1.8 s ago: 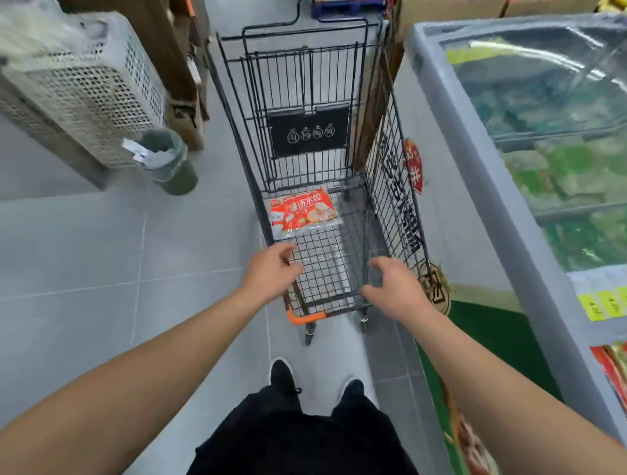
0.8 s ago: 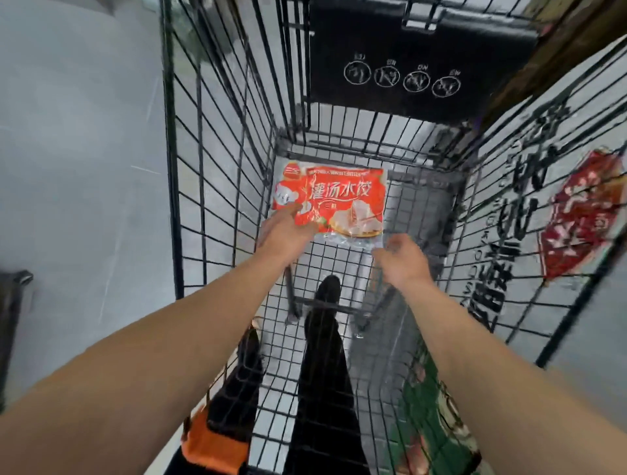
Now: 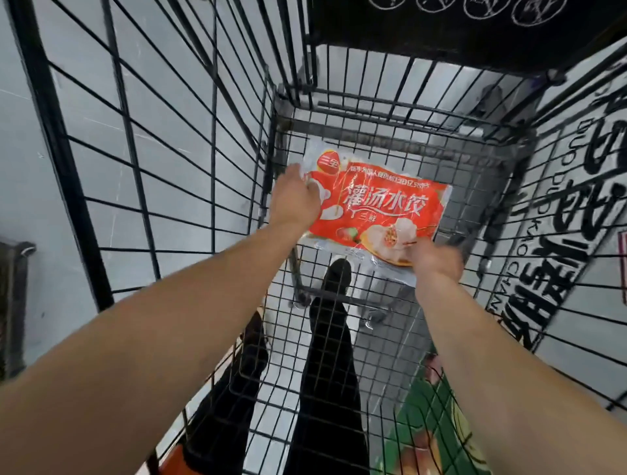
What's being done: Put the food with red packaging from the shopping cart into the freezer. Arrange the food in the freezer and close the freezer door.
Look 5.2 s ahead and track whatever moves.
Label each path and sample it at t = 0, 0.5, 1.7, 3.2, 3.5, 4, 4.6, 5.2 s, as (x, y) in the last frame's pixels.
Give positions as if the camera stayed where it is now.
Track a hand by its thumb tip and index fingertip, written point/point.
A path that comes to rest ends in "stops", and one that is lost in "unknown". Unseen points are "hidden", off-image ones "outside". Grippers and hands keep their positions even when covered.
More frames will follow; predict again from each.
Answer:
red dumpling packet: (370, 211) (369, 258) outside outside outside outside outside outside
left hand: (310, 182)/(299, 170) (303, 227)/(298, 233) unknown
right hand: (422, 243)/(433, 252) (443, 289)/(434, 293) outside outside outside outside outside outside

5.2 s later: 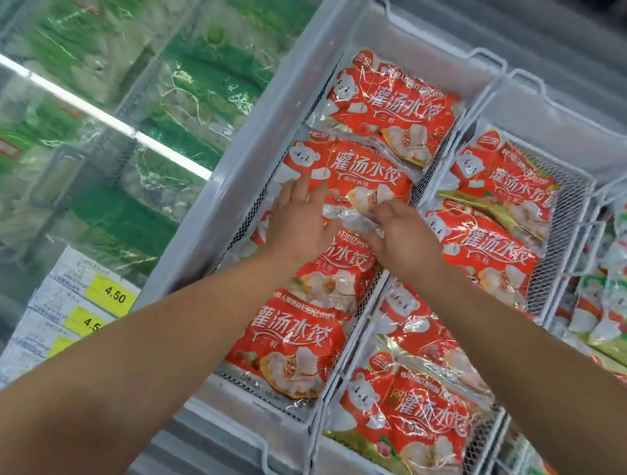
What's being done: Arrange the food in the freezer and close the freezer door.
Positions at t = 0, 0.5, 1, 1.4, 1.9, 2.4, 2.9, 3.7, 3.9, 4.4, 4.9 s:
red dumpling packet: (485, 250) (485, 250) (485, 250) (485, 250) (485, 250) (485, 250) (485, 250) (485, 250) (485, 250) (482, 257) (480, 261)
left hand: (339, 215)/(322, 175) (353, 224)/(348, 167) (377, 146)/(367, 101) (387, 147)/(373, 85) (398, 136)/(371, 74) (405, 130)/(381, 92) (495, 195)/(497, 151) (510, 213)/(496, 157) (504, 213)/(497, 163) (458, 307)/(463, 242) (459, 305)/(463, 236)
right hand: (366, 233)/(372, 209) (361, 233)/(364, 173) (410, 156)/(415, 117) (395, 163)/(407, 97) (396, 160)/(409, 96) (421, 133)/(430, 117) (501, 211)/(529, 171) (507, 218)/(541, 176) (498, 215)/(523, 178) (481, 300)/(490, 265) (462, 308)/(496, 258)

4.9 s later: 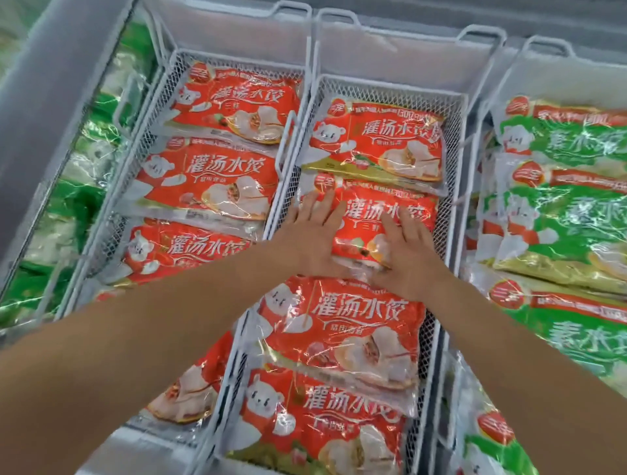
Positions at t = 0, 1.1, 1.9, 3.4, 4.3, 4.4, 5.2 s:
red dumpling packet: (367, 220) (370, 213) (371, 213) (362, 199) stops
left hand: (354, 274)/(343, 199) (358, 214)/(347, 169) (365, 254)/(345, 181) (274, 432)/(317, 380) (344, 347)/(341, 295) (397, 401)/(389, 354) outside/(571, 457)
right hand: (363, 276)/(385, 212) (370, 236)/(390, 189) (378, 260)/(396, 189) (347, 471)/(340, 396) (387, 378)/(402, 321) (451, 424)/(460, 375) outside

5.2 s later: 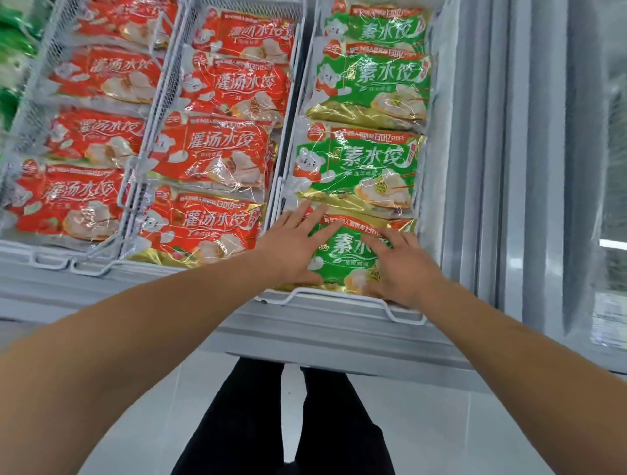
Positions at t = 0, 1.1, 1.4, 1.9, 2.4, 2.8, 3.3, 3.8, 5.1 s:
left hand: (325, 278)/(341, 216) (338, 152)/(337, 132) (343, 106)/(333, 60) (357, 111)/(352, 56) (365, 76)/(353, 41) (364, 51)/(354, 11) (362, 36)/(352, 10) (346, 119)/(354, 67) outside
right hand: (360, 287)/(362, 230) (377, 165)/(391, 138) (370, 107)/(406, 64) (372, 116)/(397, 63) (380, 70)/(399, 48) (380, 61)/(409, 18) (382, 44)/(396, 23) (364, 107)/(382, 71) outside

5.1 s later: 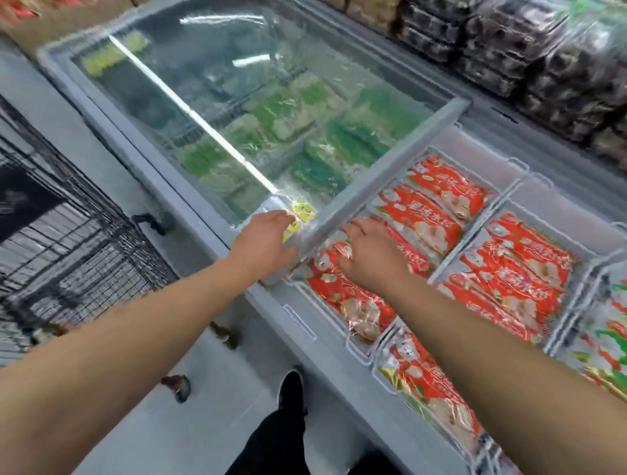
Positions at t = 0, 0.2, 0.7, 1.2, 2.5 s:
sliding glass freezer door: (269, 113) (269, 113) (268, 124) (310, 168) (613, 405)
left hand: (293, 249)/(291, 218) (273, 254)/(276, 236) (279, 269)/(287, 238) (345, 344)/(356, 295) outside
right hand: (338, 256)/(344, 223) (313, 245)/(316, 215) (313, 252)/(320, 227) (379, 321)/(393, 293) outside

